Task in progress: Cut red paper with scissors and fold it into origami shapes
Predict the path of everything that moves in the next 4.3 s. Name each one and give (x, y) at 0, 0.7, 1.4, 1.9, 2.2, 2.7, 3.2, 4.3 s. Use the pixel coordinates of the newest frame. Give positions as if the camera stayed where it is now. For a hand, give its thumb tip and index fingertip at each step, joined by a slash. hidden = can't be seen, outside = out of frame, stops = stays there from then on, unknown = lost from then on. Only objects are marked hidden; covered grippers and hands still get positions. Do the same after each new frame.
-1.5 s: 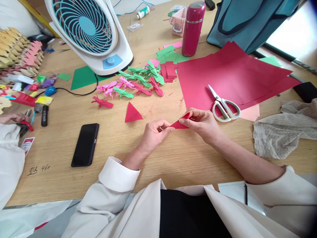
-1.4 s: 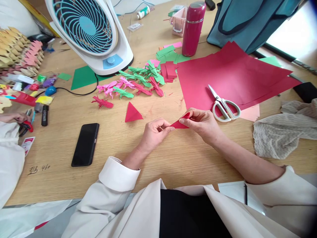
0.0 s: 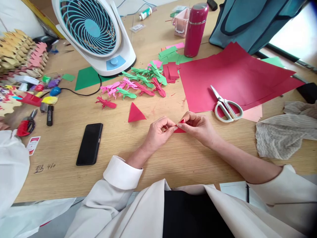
folded red paper triangle: (180, 128) (181, 130) (176, 127) (178, 127) (185, 134) (177, 127) (177, 126) (181, 135)
left hand: (179, 127)/(175, 130) (179, 129)/(174, 132) (178, 126)/(172, 129) (178, 128)/(173, 131) (182, 132)/(176, 136) (177, 126)/(172, 130) (177, 127)/(172, 131) (177, 132)/(174, 135)
right hand: (178, 127)/(184, 125) (187, 117)/(191, 119) (178, 129)/(183, 128) (179, 128)/(183, 127) (186, 120)/(189, 123) (178, 130)/(182, 128) (179, 126)/(180, 127) (177, 126)/(183, 131)

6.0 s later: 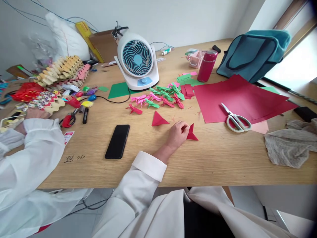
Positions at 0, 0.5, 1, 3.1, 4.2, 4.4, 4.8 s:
folded red paper triangle: (191, 134) (192, 133) (190, 129) (189, 128) (193, 123) (196, 118) (194, 117)

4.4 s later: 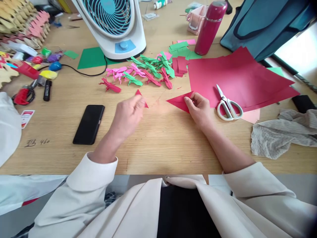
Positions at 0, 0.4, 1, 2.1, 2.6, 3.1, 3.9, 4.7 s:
folded red paper triangle: (180, 102) (179, 101) (169, 107) (166, 108) (164, 115) (161, 118) (150, 94) (150, 94)
folded red paper triangle: (141, 99) (141, 100) (141, 96) (144, 100) (145, 101) (138, 100) (147, 104) (162, 107)
left hand: (144, 100)/(142, 114) (146, 111)/(139, 106) (143, 101)/(136, 99) (143, 99)/(134, 96) (142, 100)/(133, 97) (130, 98)/(124, 95) (139, 101)/(133, 97) (156, 104)/(156, 107)
right hand: (185, 98)/(190, 105) (187, 98)/(188, 93) (172, 115)/(169, 117) (174, 110)/(173, 103) (165, 107)/(165, 103) (163, 116)/(165, 112) (164, 95)/(164, 96) (169, 109)/(170, 111)

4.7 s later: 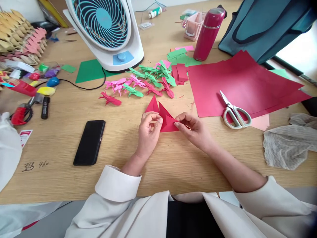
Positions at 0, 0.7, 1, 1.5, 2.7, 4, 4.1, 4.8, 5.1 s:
folded red paper triangle: (166, 121) (166, 122) (165, 124) (171, 125) (168, 127) (169, 122) (167, 122) (167, 120) (169, 119)
left hand: (161, 119)/(160, 122) (153, 116)/(156, 129) (158, 120)/(161, 127) (169, 129)/(166, 116) (168, 129)/(167, 116) (171, 127)/(164, 114) (169, 126)/(163, 114) (168, 126)/(165, 123) (171, 129)/(168, 125)
right hand: (175, 123)/(176, 125) (174, 123)/(175, 125) (174, 125)/(175, 128) (175, 126)/(173, 127) (175, 129)/(175, 130) (178, 128)/(174, 128) stops

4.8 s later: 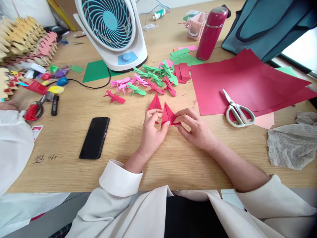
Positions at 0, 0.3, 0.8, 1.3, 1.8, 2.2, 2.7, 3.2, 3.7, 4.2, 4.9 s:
folded red paper triangle: (168, 116) (171, 115) (170, 117) (170, 116) (177, 124) (184, 133) (188, 140) (185, 140) stops
left hand: (169, 122)/(167, 119) (172, 125)/(169, 121) (171, 125)/(170, 120) (168, 125)/(171, 122) (169, 127)/(172, 126) (177, 133)/(179, 133) (182, 150)/(184, 142) (176, 139)/(179, 137) (176, 137)/(180, 135) stops
right hand: (178, 125)/(174, 125) (179, 124)/(177, 123) (177, 126)/(177, 121) (176, 124)/(176, 117) (183, 115)/(178, 118) (191, 121)/(190, 119) (195, 132)/(193, 127) (195, 134)/(193, 130) (191, 133)/(192, 124) (190, 132)/(191, 123) (190, 134)/(189, 124)

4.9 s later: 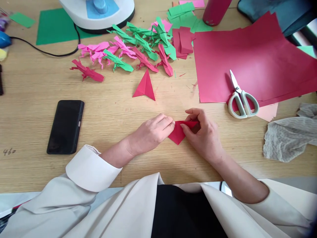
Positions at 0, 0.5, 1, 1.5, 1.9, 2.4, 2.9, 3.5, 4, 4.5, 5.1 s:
left hand: (168, 128)/(173, 126) (169, 128)/(175, 125) (168, 129)/(173, 127) (169, 128)/(174, 126) (170, 128)/(176, 126) (170, 128)/(175, 128) (173, 131)/(178, 130) (172, 130)/(182, 126) (172, 130)/(181, 127) (172, 131)/(182, 127) (170, 133)/(180, 129)
right hand: (186, 125)/(186, 114) (183, 127)/(181, 123) (181, 126)/(180, 119) (182, 125)/(181, 124) (183, 128)/(179, 127) (188, 136)/(178, 133) (191, 139)/(178, 136) (190, 140)/(178, 136) (190, 140)/(178, 136) (190, 141)/(179, 138) (190, 143)/(180, 139)

